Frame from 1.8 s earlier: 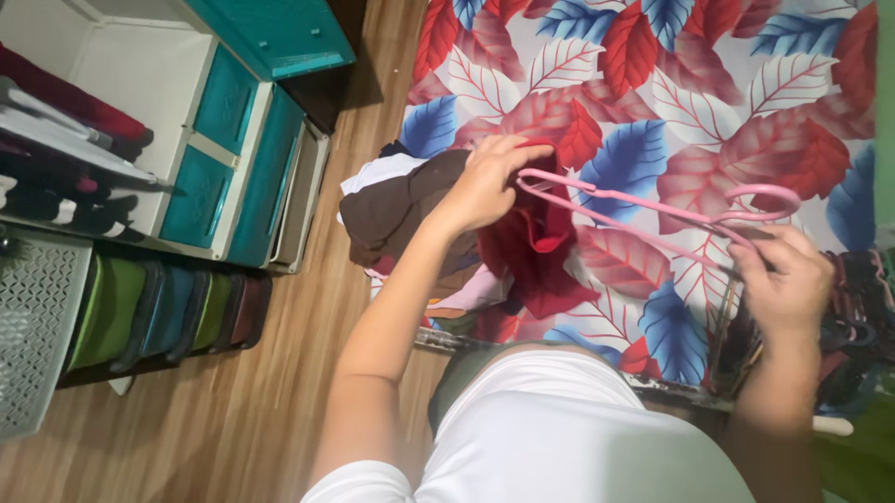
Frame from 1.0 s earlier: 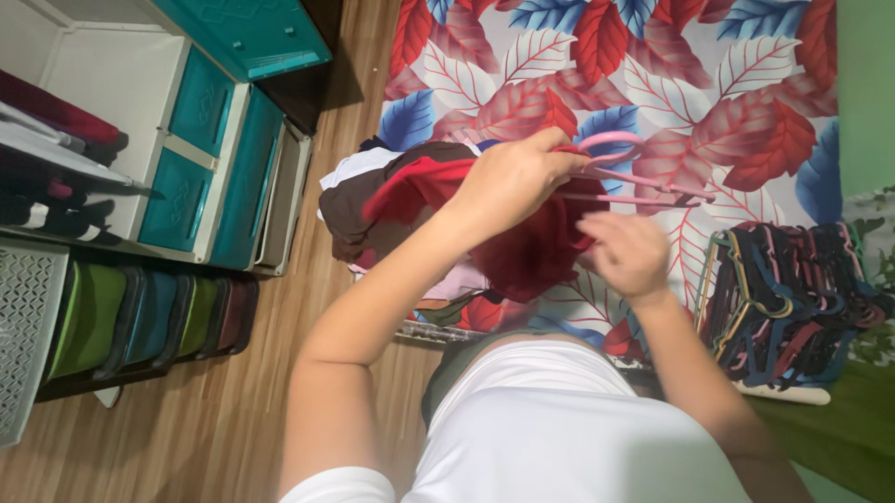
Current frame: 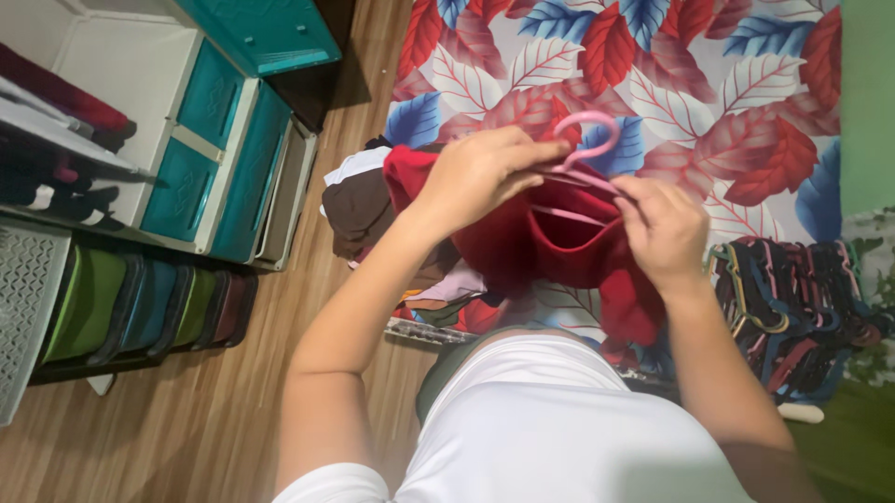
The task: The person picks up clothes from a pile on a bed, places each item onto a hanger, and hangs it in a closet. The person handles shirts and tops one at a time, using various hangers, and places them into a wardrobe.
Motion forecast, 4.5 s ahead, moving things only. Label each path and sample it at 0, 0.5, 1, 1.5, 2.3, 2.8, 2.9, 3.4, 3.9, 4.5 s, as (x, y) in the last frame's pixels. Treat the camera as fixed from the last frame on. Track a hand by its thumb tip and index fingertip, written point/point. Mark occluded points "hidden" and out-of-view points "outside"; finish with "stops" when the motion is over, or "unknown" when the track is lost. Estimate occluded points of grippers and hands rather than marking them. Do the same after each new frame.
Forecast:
red shirt: (538, 238) (550, 241) (559, 234) (488, 271) (86, 361) outside outside outside outside outside
pink hanger: (566, 170) (583, 178) (531, 176) (380, 183) (1, 251) outside outside outside outside outside
left hand: (540, 181)/(557, 147) (488, 167)/(498, 139) (515, 181)/(519, 163) (348, 207)/(336, 191) (129, 469)/(84, 399) (25, 339)/outside outside outside outside outside
right hand: (614, 199)/(620, 182) (649, 206)/(651, 192) (700, 211)/(676, 182) (626, 176)/(613, 202) (213, 320)/(202, 328) outside/(18, 275) outside outside outside outside

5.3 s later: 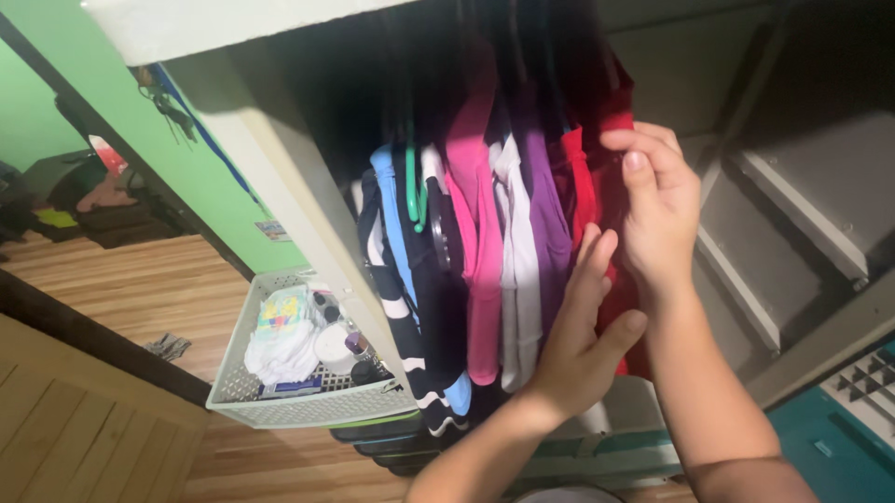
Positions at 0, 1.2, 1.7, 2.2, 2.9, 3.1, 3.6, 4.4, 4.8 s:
red shirt: (608, 168) (611, 216) (677, 204) (677, 204) (677, 204) (677, 204) hidden hidden hidden
left hand: (643, 318)/(605, 236) (634, 336)/(607, 260) (643, 351)/(621, 270) (706, 422)/(705, 345) outside outside outside unknown
right hand: (629, 150)/(607, 143) (597, 170)/(599, 108) (632, 219)/(654, 123) (747, 342)/(778, 282) outside outside outside unknown

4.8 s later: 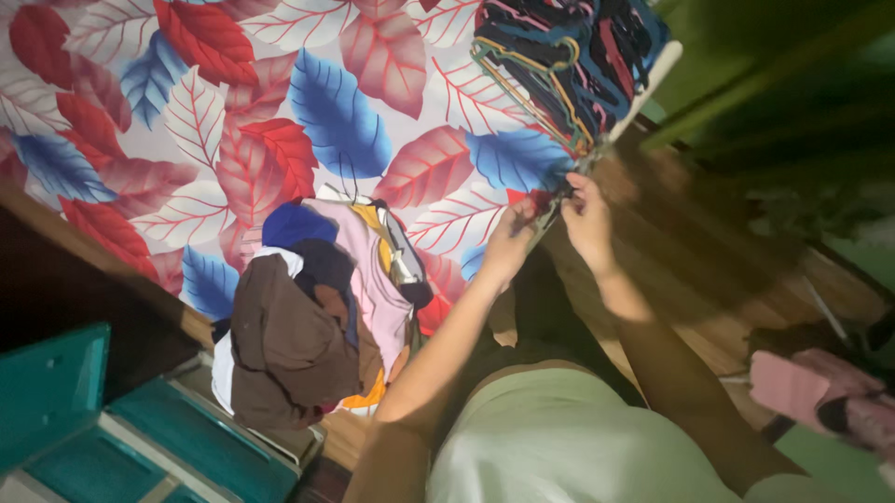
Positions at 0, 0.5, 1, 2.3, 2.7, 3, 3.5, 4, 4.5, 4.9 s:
brown shirt: (287, 342) (287, 342) (287, 342) (287, 342) (287, 342) (295, 332) (315, 323) (312, 326) (319, 334) (288, 374)
green hanger: (529, 87) (529, 87) (535, 78) (382, 225) (371, 246) (385, 240) (385, 244) (386, 254) (385, 257) (353, 261)
left hand: (533, 227)/(531, 202) (540, 164)/(538, 150) (545, 165)/(541, 153) (377, 309)/(367, 298) (303, 325)/(295, 316) (283, 274)/(286, 268) (286, 251)/(289, 249) (286, 255)/(287, 250) (255, 281)/(255, 284) (209, 337)/(209, 323)
right hand: (565, 200)/(570, 176) (562, 121)/(570, 96) (570, 112)/(576, 98) (423, 234)/(414, 224) (401, 272)/(395, 263) (413, 282)/(408, 276) (413, 286)/(408, 276) (411, 290)/(405, 281) (412, 287)/(406, 276) (387, 290)/(378, 282)

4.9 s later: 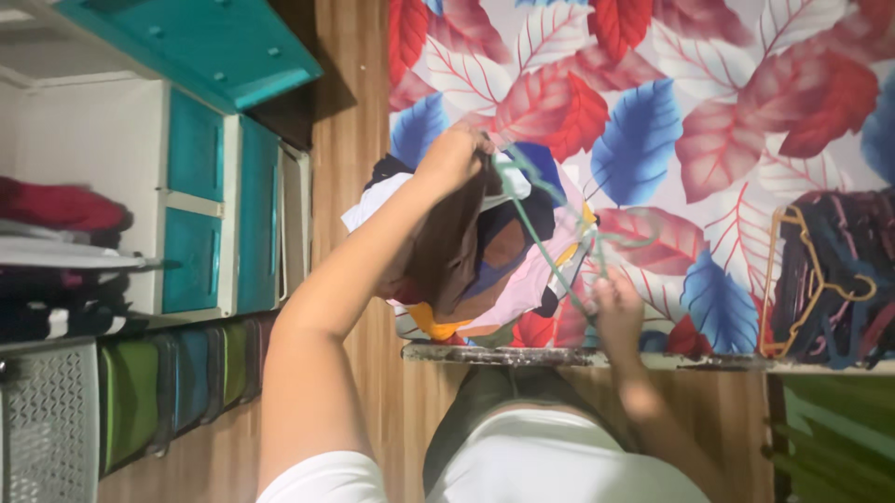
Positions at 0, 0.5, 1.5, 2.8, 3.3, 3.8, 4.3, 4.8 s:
brown shirt: (447, 238) (538, 191) (529, 258) (537, 296) (482, 304) (444, 336) (320, 345) (179, 441)
green hanger: (559, 231) (574, 137) (562, 239) (543, 279) (492, 275) (403, 299) (249, 323) (20, 440)
left hand: (474, 157)/(490, 151) (505, 203)/(541, 169) (402, 283)/(427, 243) (431, 316)/(428, 306) (393, 322)/(387, 312) (336, 338)/(316, 320) (303, 395)/(284, 365) (111, 444)/(107, 410)
right hand: (602, 282)/(598, 269) (564, 203)/(592, 159) (678, 219)/(685, 211) (666, 254)/(643, 223) (659, 232)/(645, 183) (523, 304)/(492, 275) (358, 343)/(338, 321) (186, 488)/(168, 441)

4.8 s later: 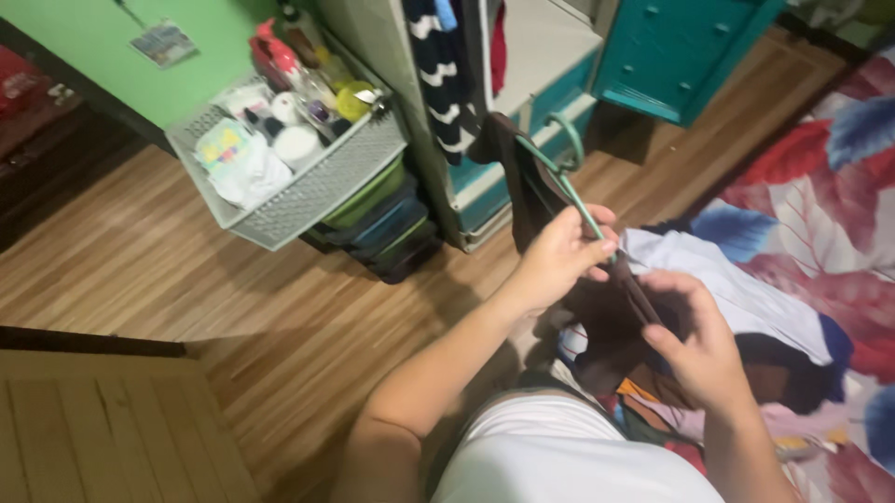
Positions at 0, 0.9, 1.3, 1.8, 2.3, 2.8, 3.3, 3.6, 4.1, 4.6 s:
brown shirt: (587, 279) (623, 47) outside outside outside outside outside stops
green hanger: (562, 179) outside outside outside hidden hidden hidden hidden hidden hidden
left hand: (611, 243)/(612, 218) (633, 8)/outside outside outside outside outside outside outside (627, 18)/outside (662, 224)/(676, 224)
right hand: (644, 327)/(649, 284) (695, 59)/(688, 36) outside outside outside outside outside outside (685, 10)/(683, 2) (725, 202)/(728, 196)

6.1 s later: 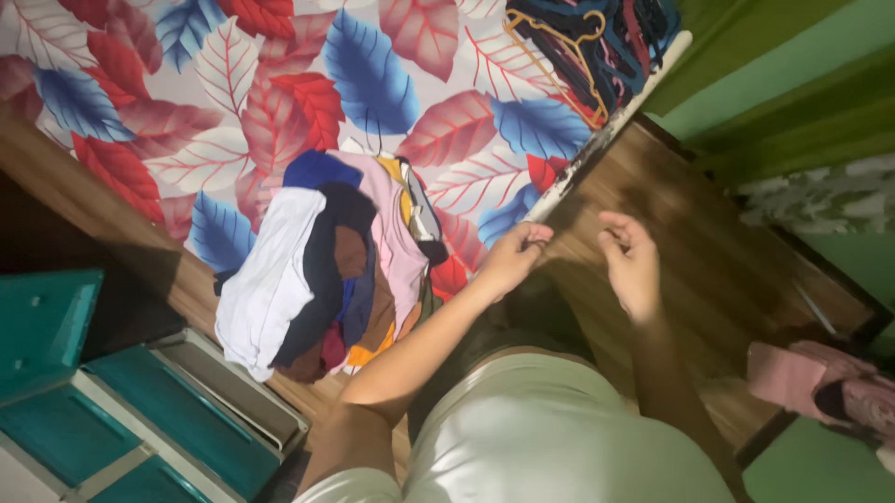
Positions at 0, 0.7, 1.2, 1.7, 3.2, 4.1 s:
yellow hanger: (559, 59) (559, 59) (547, 46) (543, 39) (391, 190) (368, 182)
left hand: (536, 249)/(547, 234) (570, 121)/(567, 115) (570, 106)/(567, 100) (569, 108)/(565, 104) (343, 241)/(337, 232) (300, 206)/(292, 208)
right hand: (602, 236)/(603, 218) (579, 89)/(581, 66) (566, 77)/(572, 59) (571, 74)/(563, 63) (414, 200)/(406, 195) (390, 219)/(381, 212)

